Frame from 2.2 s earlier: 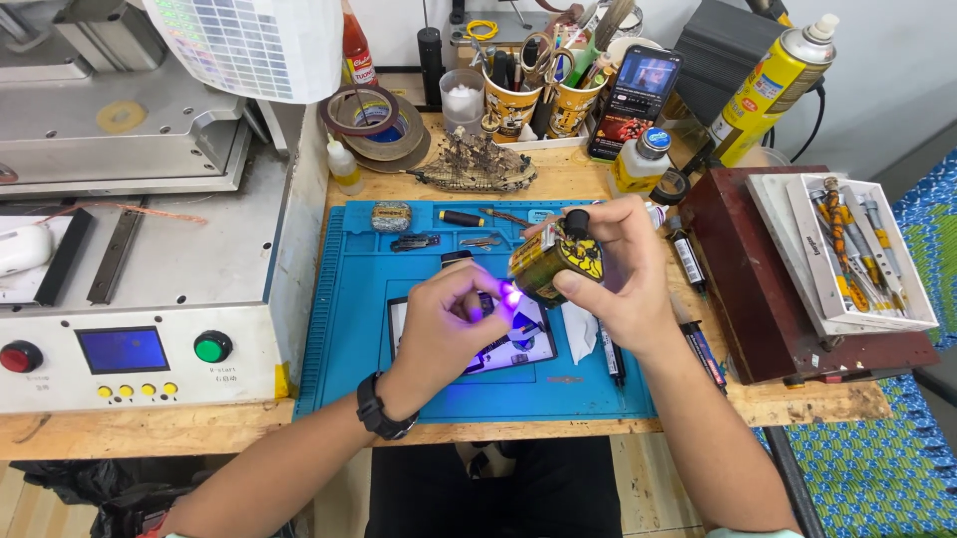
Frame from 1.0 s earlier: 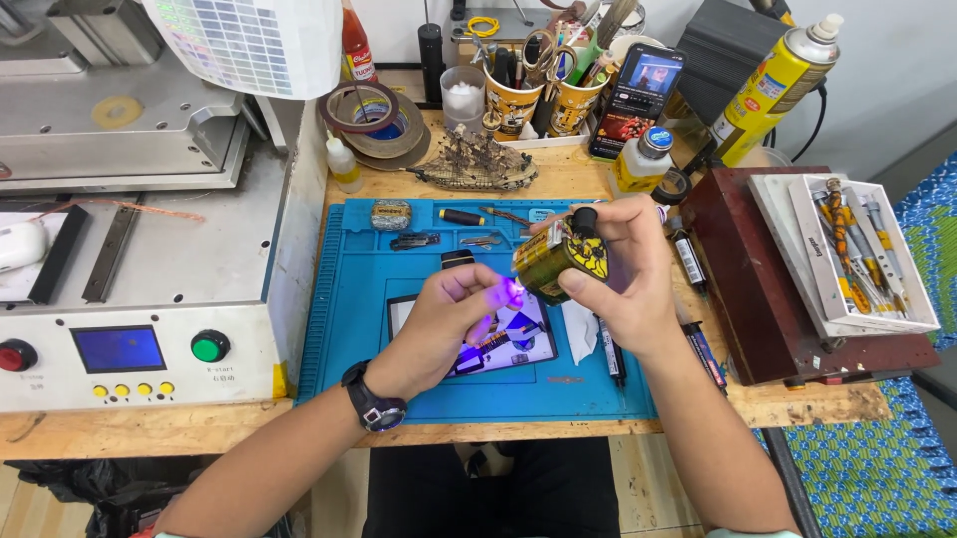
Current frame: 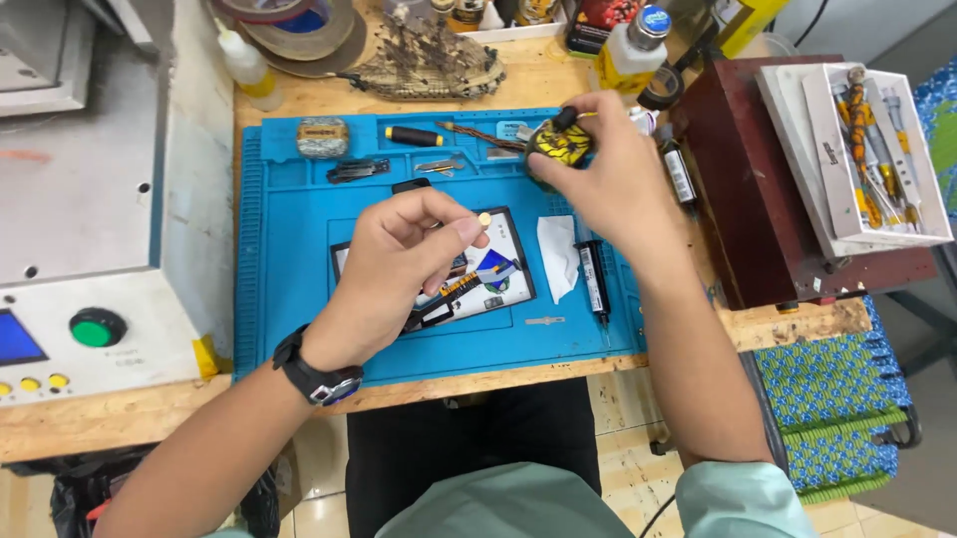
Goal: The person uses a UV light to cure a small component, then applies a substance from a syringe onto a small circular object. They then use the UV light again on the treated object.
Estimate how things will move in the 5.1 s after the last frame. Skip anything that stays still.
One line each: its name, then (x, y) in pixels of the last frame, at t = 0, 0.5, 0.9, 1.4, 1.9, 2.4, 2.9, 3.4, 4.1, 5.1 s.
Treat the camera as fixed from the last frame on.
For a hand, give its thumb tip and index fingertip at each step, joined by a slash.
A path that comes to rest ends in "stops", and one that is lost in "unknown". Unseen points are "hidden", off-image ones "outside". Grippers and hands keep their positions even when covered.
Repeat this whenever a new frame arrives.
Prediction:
small round gold component: (484, 220) (475, 229) (540, 437) (608, 508) (600, 510) (565, 451) (539, 460) (546, 470) (549, 475) (502, 466)
left hand: (474, 221)/(476, 239) (468, 235)/(463, 249) (543, 434)/(530, 437) (602, 513)/(597, 502) (598, 511)/(586, 506) (564, 453)/(560, 449) (554, 476)/(555, 441) (553, 478)/(559, 458) (560, 480)/(549, 464) (517, 473)/(504, 452)
right hand: (532, 160)/(567, 111) (537, 194)/(563, 114) (628, 386)/(624, 352) (618, 508)/(626, 476) (609, 517)/(608, 504) (571, 449)/(583, 424) (540, 463)/(539, 373) (547, 467)/(543, 385) (588, 451)/(565, 390) (592, 289)/(626, 241)

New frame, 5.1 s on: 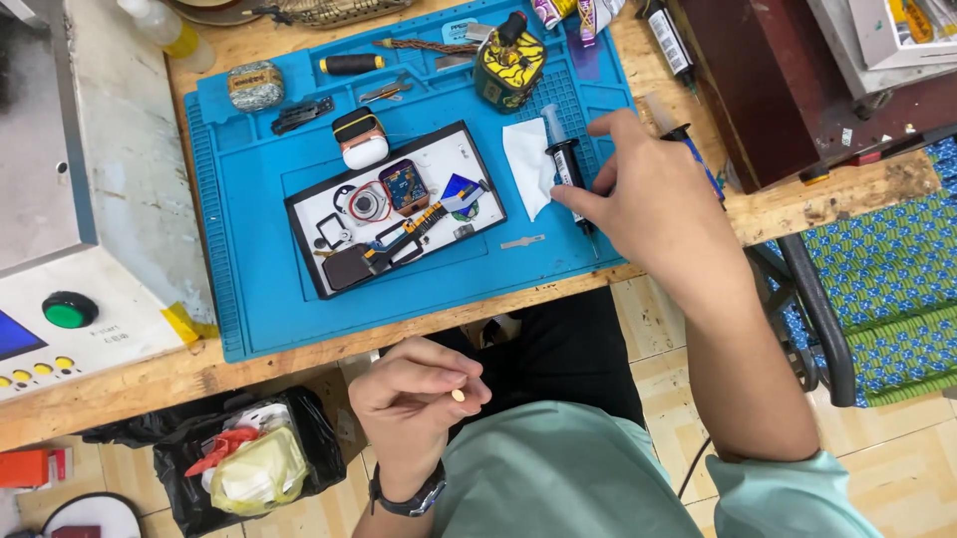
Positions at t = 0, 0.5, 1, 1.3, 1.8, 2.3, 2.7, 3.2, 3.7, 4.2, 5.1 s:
small round gold component: (458, 395) (430, 396) (459, 454) (458, 466) (456, 468) (441, 472) (442, 472) (441, 476) (434, 473) (434, 472) (435, 465)
black syringe with blue and white label: (571, 178) (682, 188) (652, 332) (644, 379) (625, 430) (637, 406) (643, 402) (638, 407) (635, 404) (634, 401) (629, 391)
left hand: (475, 400)/(458, 380) (454, 407)/(429, 382) (478, 475)/(465, 432) (474, 488)/(464, 446) (476, 494)/(460, 445) (461, 495)/(442, 448) (458, 497)/(443, 451) (463, 501)/(437, 456) (455, 495)/(430, 455) (456, 494)/(428, 450) (460, 487)/(426, 445)
right hand: (558, 196)/(593, 132) (702, 197)/(662, 180) (648, 370)/(710, 265) (625, 430)/(771, 314) (622, 458)/(640, 382) (611, 436)/(785, 373) (625, 432)/(793, 375) (615, 449)/(793, 369) (606, 428)/(797, 375) (612, 420)/(798, 369) (595, 388)/(802, 344)

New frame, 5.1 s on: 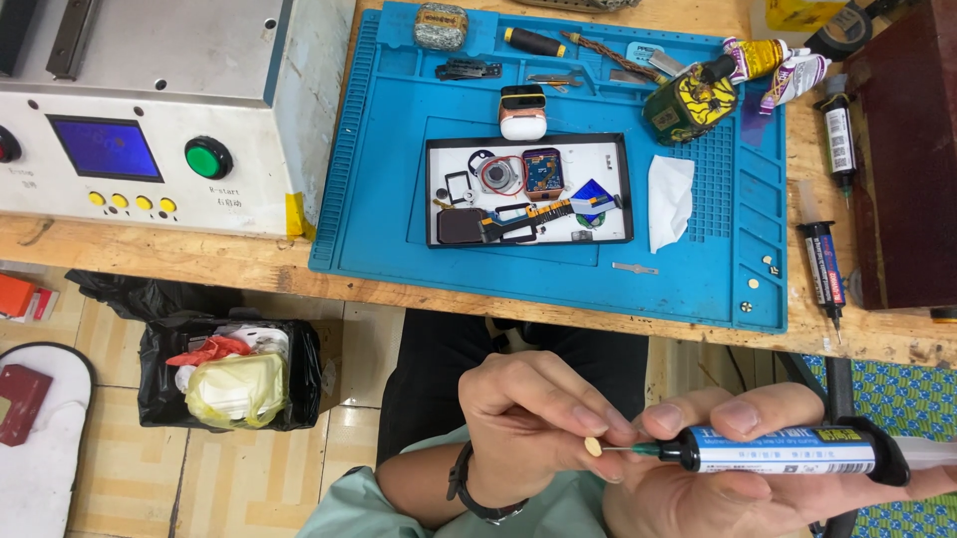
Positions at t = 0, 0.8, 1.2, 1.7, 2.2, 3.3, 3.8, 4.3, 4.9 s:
right hand: (752, 434)/outside (748, 481)/(949, 478) (751, 473)/(949, 474) (748, 467)/(943, 465) (742, 464)/(948, 468) (749, 472)/(938, 469) (758, 468)/(936, 475) (759, 466)/(942, 473) (763, 473)/(938, 473)

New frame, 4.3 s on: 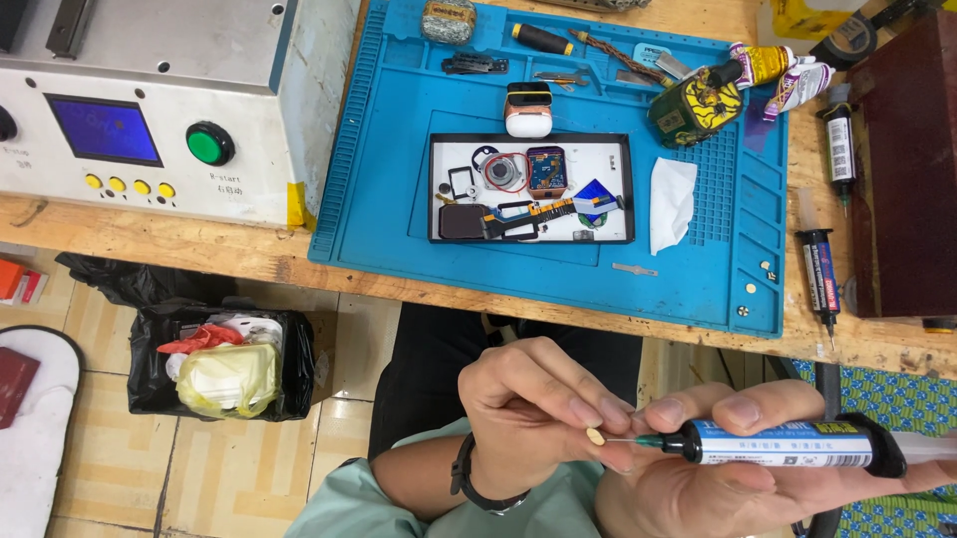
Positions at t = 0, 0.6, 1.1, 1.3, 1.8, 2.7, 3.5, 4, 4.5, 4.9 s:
right hand: (766, 469)/(940, 480) (769, 476)/(937, 480) (768, 476)/(937, 494) (761, 469)/(937, 486) (755, 465)/(935, 488) (763, 460)/(934, 489) (762, 463)/(936, 485) (764, 466)/(934, 478) (778, 455)/(929, 468) (769, 447)/(936, 473)

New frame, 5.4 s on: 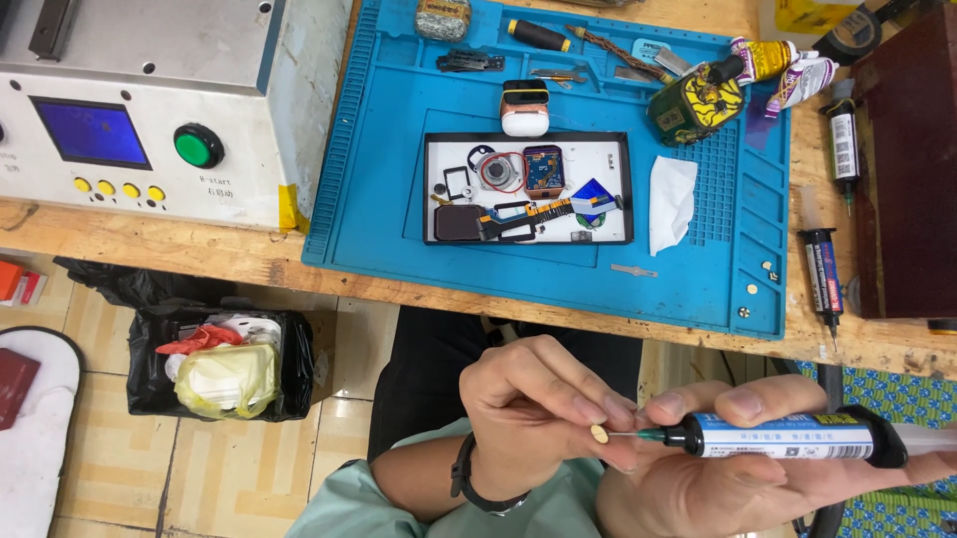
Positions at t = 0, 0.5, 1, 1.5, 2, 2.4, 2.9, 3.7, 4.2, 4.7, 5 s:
small round gold component: (600, 433) (599, 432) (601, 432) (603, 431) (606, 426) (629, 404) (624, 394) (621, 396) stops
black syringe with blue and white label: (783, 436) (784, 437) (786, 434) (785, 427) (789, 420) (789, 368) (772, 345) (765, 349) stops
left hand: (628, 471)/(584, 415) (618, 463)/(588, 413) (634, 472)/(588, 413) (634, 464)/(591, 410) (635, 458)/(594, 406) (659, 434)/(619, 392) (655, 418)/(616, 384) (653, 424)/(611, 386) (652, 428)/(610, 390) stops
right hand: (781, 457)/(936, 472) (783, 451)/(951, 471) (781, 445)/(947, 466) (861, 464)/(956, 455) (775, 447)/(945, 440) (817, 388)/(956, 366) (779, 370)/(914, 323) (770, 370)/(911, 322) (765, 374)/(911, 319) (765, 374)/(909, 320) (765, 385)/(906, 318)

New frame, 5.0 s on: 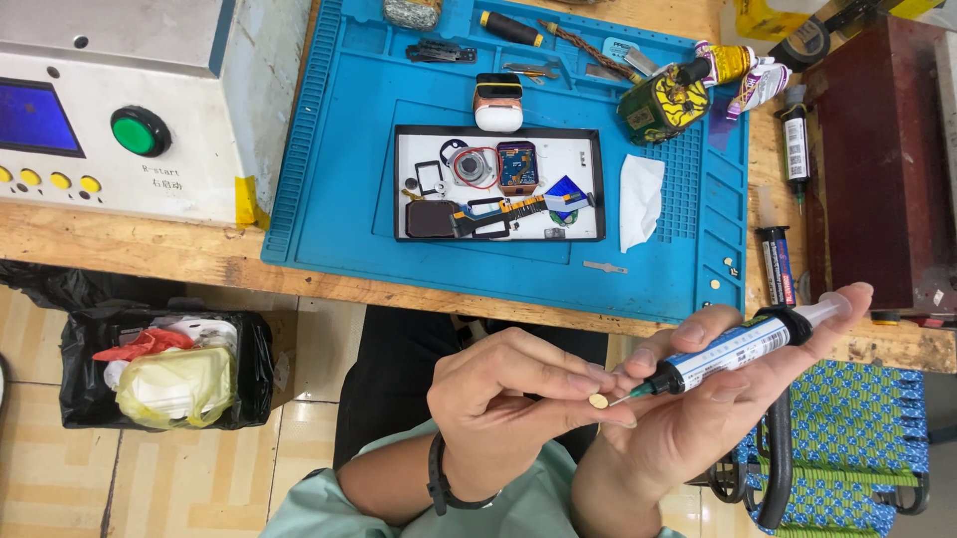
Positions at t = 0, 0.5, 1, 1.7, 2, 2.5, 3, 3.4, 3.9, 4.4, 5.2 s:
yellow and black UV lamp: (664, 102) (664, 102) (664, 102) (664, 102) (664, 102) (664, 102) (664, 102) (664, 102) (664, 102) (677, 87) (649, 128)
small round gold component: (598, 400) (599, 401) (601, 400) (599, 400) (600, 400) (597, 393) (522, 284) (565, 85) (576, 83) (594, 103) (594, 125)
black syringe with blue and white label: (730, 351) (731, 350) (734, 347) (731, 349) (735, 345) (772, 324) (743, 259) (756, 251) stops
left hand: (633, 433)/(590, 392) (631, 432)/(588, 394) (632, 429)/(589, 391) (633, 432)/(587, 390) (632, 429)/(592, 389) (625, 418)/(588, 386) (532, 295)/(519, 282) (574, 110)/(556, 86) (590, 105)/(569, 79) (607, 120)/(590, 92) (597, 142)/(589, 117)
right hand: (737, 382)/(854, 313) (742, 376)/(856, 312) (744, 373)/(856, 312) (742, 371)/(854, 309) (743, 370)/(852, 310) (779, 338)/(866, 298) (716, 275)/(788, 178) outside (603, 355)/(671, 343) (681, 101)/(726, 32) (701, 146)/(728, 52)

